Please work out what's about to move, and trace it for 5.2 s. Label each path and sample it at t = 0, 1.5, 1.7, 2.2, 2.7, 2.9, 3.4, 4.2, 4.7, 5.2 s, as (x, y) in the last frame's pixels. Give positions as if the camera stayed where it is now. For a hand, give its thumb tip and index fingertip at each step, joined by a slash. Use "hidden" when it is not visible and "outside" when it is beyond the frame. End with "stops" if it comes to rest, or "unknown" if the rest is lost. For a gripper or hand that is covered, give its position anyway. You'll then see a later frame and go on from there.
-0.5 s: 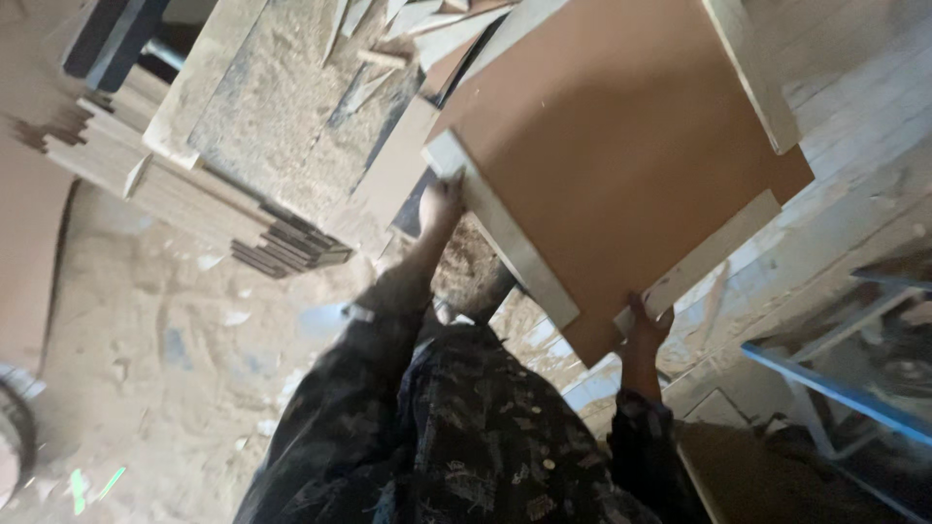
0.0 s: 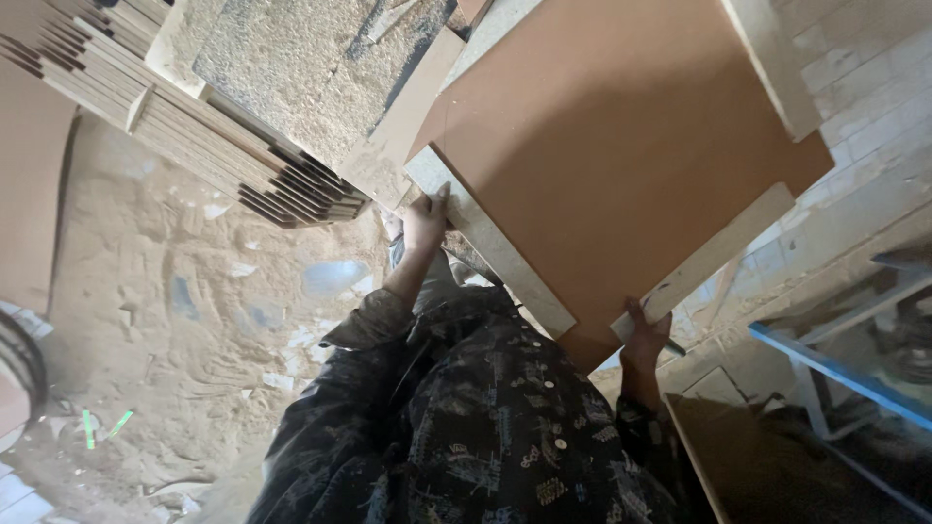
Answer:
brown board with pale wooden edge strips: (619, 148) (612, 143) (612, 144) (611, 160) (604, 154) (602, 152) (602, 152) (636, 118) (608, 161) (602, 156)
left hand: (448, 183)/(448, 205) (443, 145)/(441, 168) (444, 135)/(439, 163) (437, 153)/(433, 178) (435, 150)/(430, 176) (440, 134)/(433, 163) (458, 145)/(442, 150) (510, 72)/(494, 87) (452, 151)/(445, 156) (460, 119)/(444, 141)
right hand: (632, 297)/(652, 288) (606, 302)/(628, 295) (600, 299)/(620, 297) (596, 314)/(611, 313) (588, 308)/(603, 310) (582, 304)/(602, 299) (573, 299)/(591, 295) (590, 242)/(603, 246) (589, 295)/(588, 289) (576, 298)/(581, 287)

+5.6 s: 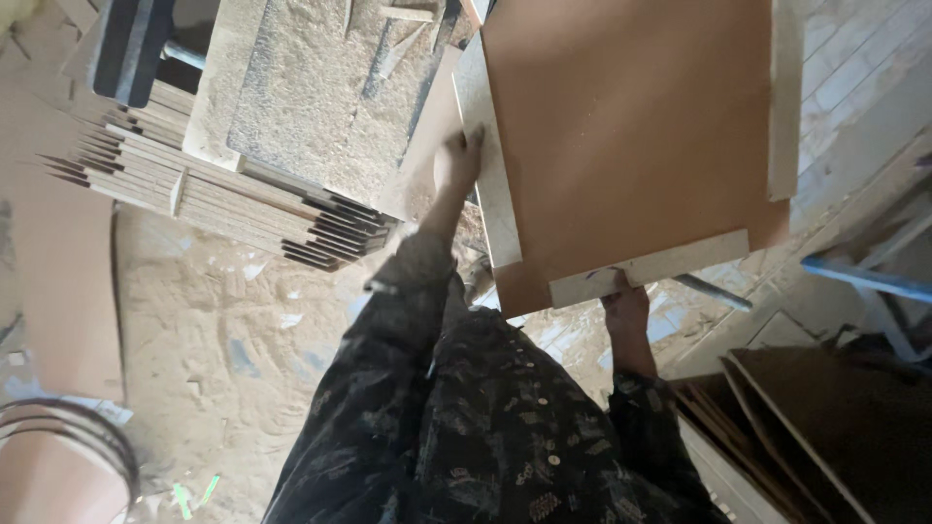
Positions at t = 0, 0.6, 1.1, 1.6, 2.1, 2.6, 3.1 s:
brown board with pale wooden edge strips: (626, 116) (650, 86) (632, 128) (628, 118) (643, 99) (628, 134) (626, 137)
left hand: (489, 120)/(476, 135) (509, 88)/(493, 108) (485, 138)/(472, 161) (473, 183)/(462, 190) (476, 137)/(467, 135) (457, 138)/(452, 159) (454, 84)/(445, 102)
right hand: (622, 261)/(624, 250) (626, 227)/(625, 219) (616, 279)/(611, 266) (600, 268)/(594, 258) (602, 239)/(594, 230) (583, 262)/(565, 259) (626, 278)/(615, 269)

